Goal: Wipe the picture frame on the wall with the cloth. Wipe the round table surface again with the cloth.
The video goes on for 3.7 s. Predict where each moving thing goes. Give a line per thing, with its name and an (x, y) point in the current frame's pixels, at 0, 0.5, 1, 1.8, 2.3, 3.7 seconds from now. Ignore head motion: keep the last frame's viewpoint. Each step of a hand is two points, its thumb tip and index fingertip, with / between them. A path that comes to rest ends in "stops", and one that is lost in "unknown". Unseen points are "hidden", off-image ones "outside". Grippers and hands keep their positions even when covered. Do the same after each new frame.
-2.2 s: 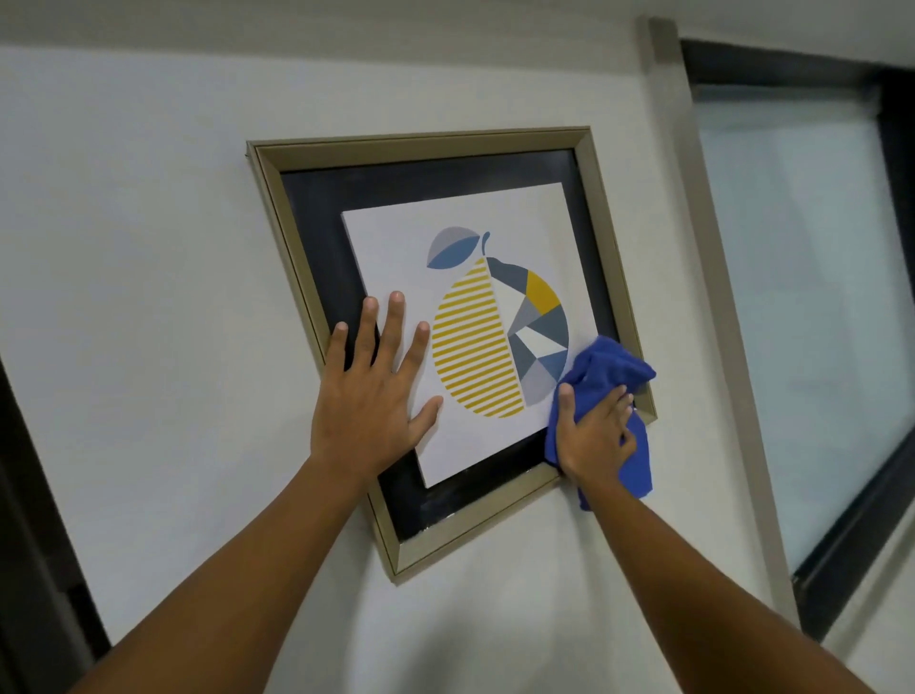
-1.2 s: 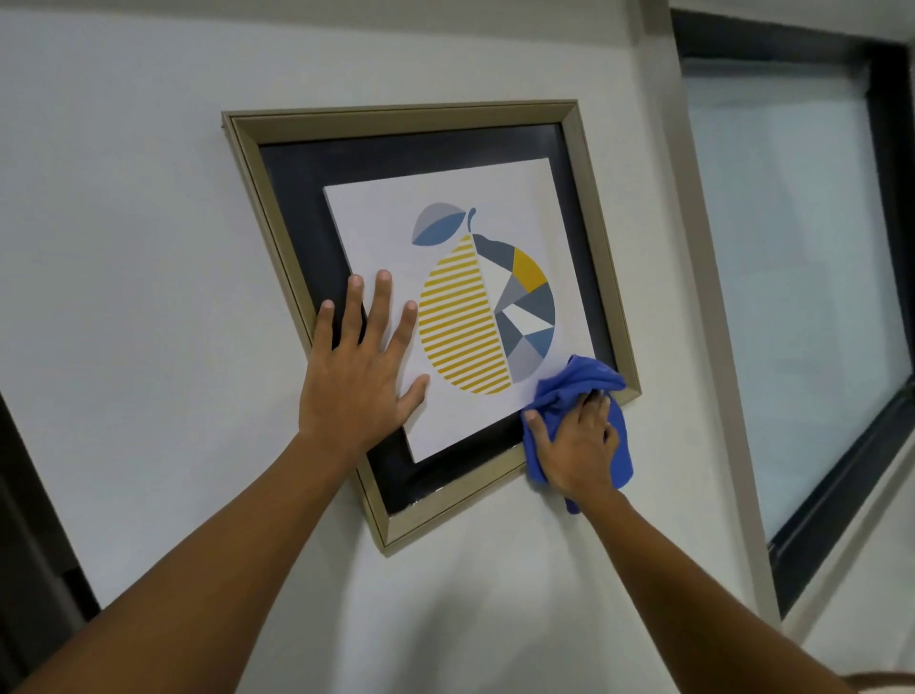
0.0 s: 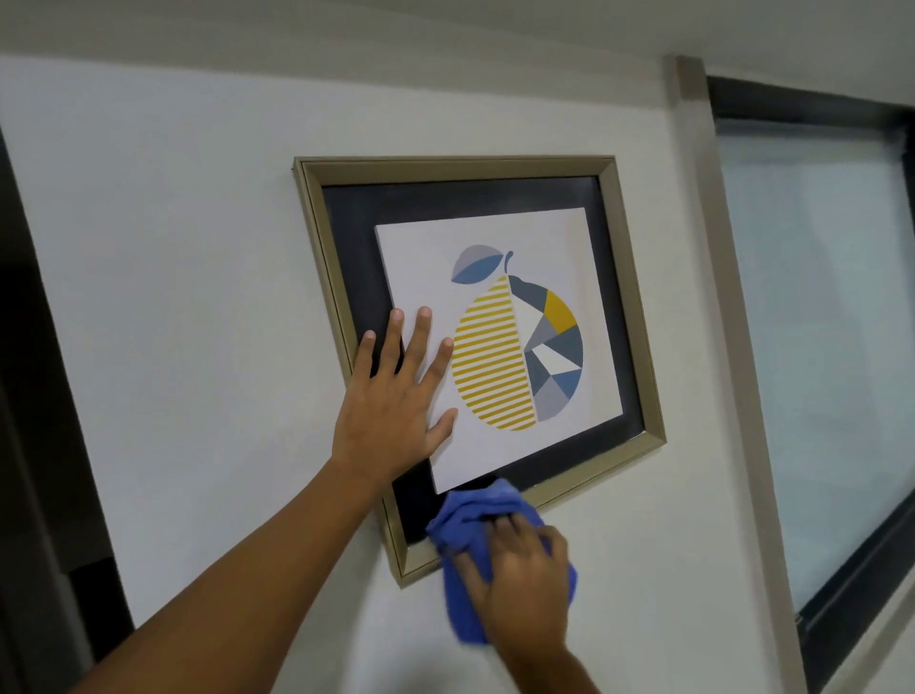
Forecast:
blue cleaning cloth: (496, 554) (554, 522) (471, 552) (592, 486) (552, 510) outside
left hand: (454, 405)/(439, 330) (453, 404)/(438, 328) (455, 402)/(441, 329) (457, 408)/(441, 332) (453, 407)/(441, 335) outside
right hand: (446, 548)/(466, 533) (540, 504)/(571, 504) (408, 538)/(455, 497) (535, 469)/(584, 443) (502, 483)/(561, 449) outside

